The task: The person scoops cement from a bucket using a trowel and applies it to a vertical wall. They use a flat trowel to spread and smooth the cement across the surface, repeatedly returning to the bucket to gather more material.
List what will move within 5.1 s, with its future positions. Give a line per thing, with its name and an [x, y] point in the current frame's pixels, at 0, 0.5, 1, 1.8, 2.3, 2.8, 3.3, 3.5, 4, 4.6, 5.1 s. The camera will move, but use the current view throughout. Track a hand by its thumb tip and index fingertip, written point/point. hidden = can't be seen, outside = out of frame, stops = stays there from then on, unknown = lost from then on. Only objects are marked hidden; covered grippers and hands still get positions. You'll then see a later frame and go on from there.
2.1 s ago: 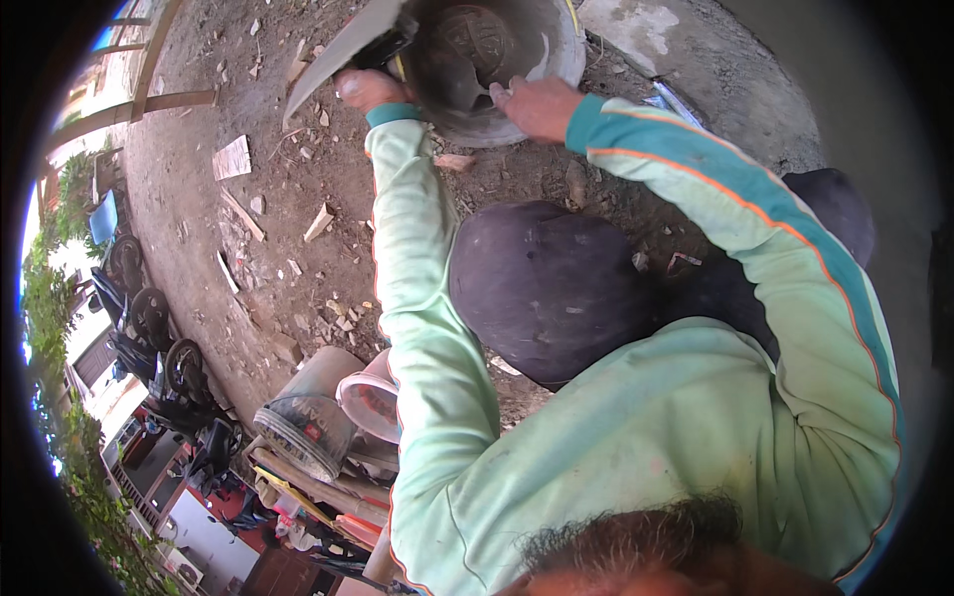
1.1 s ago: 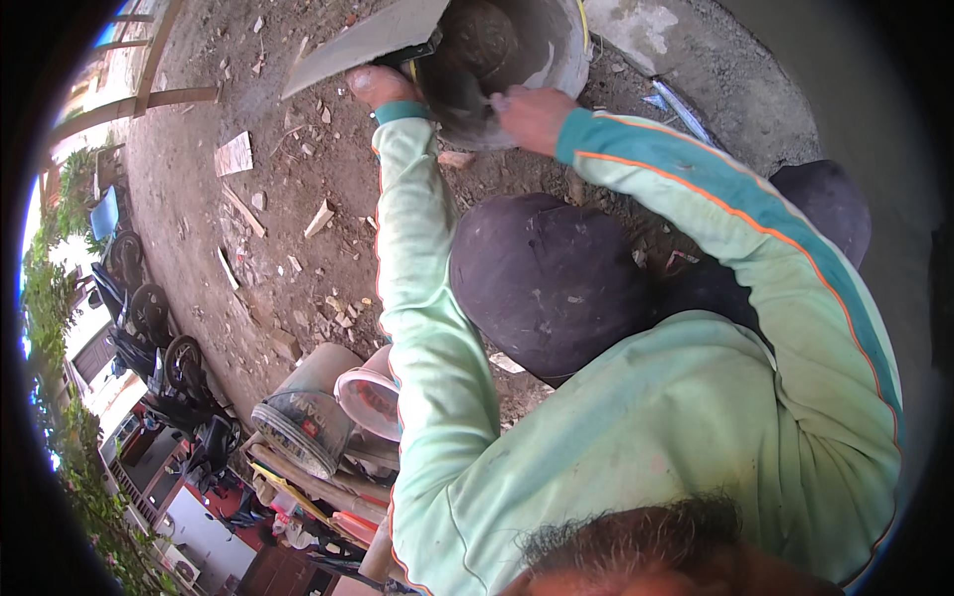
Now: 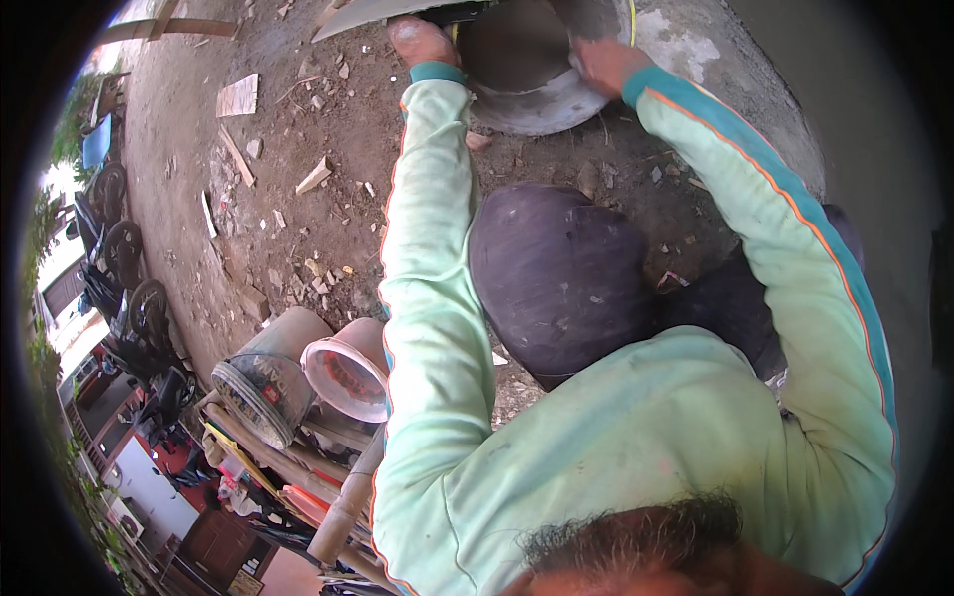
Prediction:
flat rectangular steel trowel: [391, 10] [416, 8] [410, 6] outside outside outside outside outside outside outside outside
pointed trowel with wooden handle: [575, 33] [598, 29] [591, 65] [600, 26] [619, 34] [598, 71] [617, 24] [617, 31] [610, 67] [551, 67] [535, 50]
left hand: [414, 30]/[399, 25] [447, 11]/[447, 5] [465, 11]/[460, 4] [477, 1]/outside [491, 0]/outside [505, 0]/outside outside [513, 2]/outside outside outside outside
right hand: [579, 59]/[583, 54] [604, 49]/[608, 46] [625, 65]/[634, 62] [611, 48]/[621, 44] [624, 41]/[637, 41] [626, 79]/[637, 76] [629, 59]/[638, 60] [622, 57]/[633, 58] [643, 82]/[647, 83] [578, 90]/[584, 92] [574, 88]/[571, 78]

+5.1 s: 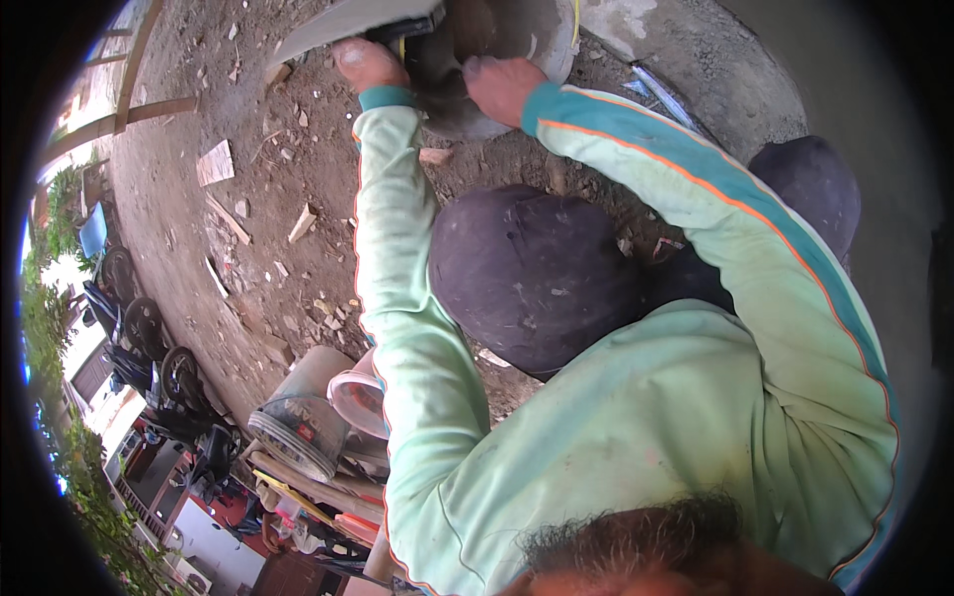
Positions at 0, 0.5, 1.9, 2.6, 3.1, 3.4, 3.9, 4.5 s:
flat rectangular steel trowel: [361, 22] outside [339, 26] [377, 46] [323, 45] outside hidden [773, 22]
pointed trowel with wooden handle: [444, 66] hidden outside outside [570, 28] [503, 32] [619, 47] [562, 94]
left hand: [356, 35]/[352, 23] outside [351, 39]/outside [362, 58]/[338, 29] [340, 61]/[315, 38] outside unknown
right hand: [495, 91]/[490, 81] [561, 46]/[565, 40] [444, 1]/outside outside [542, 23]/[548, 47] [541, 51]/[529, 54] [699, 139]/[697, 108] [790, 230]/[799, 214]

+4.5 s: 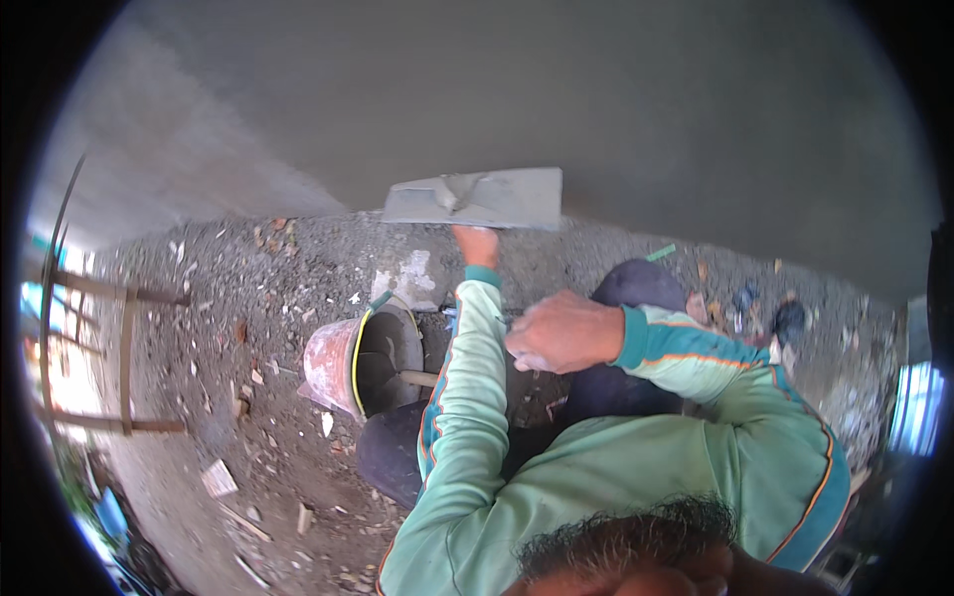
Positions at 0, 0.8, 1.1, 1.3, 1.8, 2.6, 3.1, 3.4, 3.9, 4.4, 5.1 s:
flat rectangular steel trowel: [474, 200] [421, 216] [243, 312] [192, 386] [231, 330] [472, 248] [556, 244] [552, 204] [552, 246] [655, 167] [612, 221]
cement bucket with yellow handle: [367, 364] [367, 364] [367, 364] [347, 377] [321, 359] [311, 362] stops
left hand: [481, 214]/[469, 198] [408, 222]/[403, 216] [247, 299]/[241, 289] [212, 363]/[203, 360] [227, 338]/[217, 331] [481, 254]/[480, 243] [565, 246]/[564, 239] [537, 204]/[535, 199] [577, 253]/[564, 241] [632, 178]/[620, 174] [615, 230]/[600, 217]
right hand: [528, 365]/[531, 345] [520, 324]/[494, 298] [379, 324]/[350, 305] [335, 338]/[336, 318] [337, 318]/[343, 317] [560, 387]/[551, 368] [607, 363]/[589, 336] [614, 357]/[592, 329] [609, 368]/[583, 338] [623, 367]/[605, 343] [631, 358]/[610, 333]

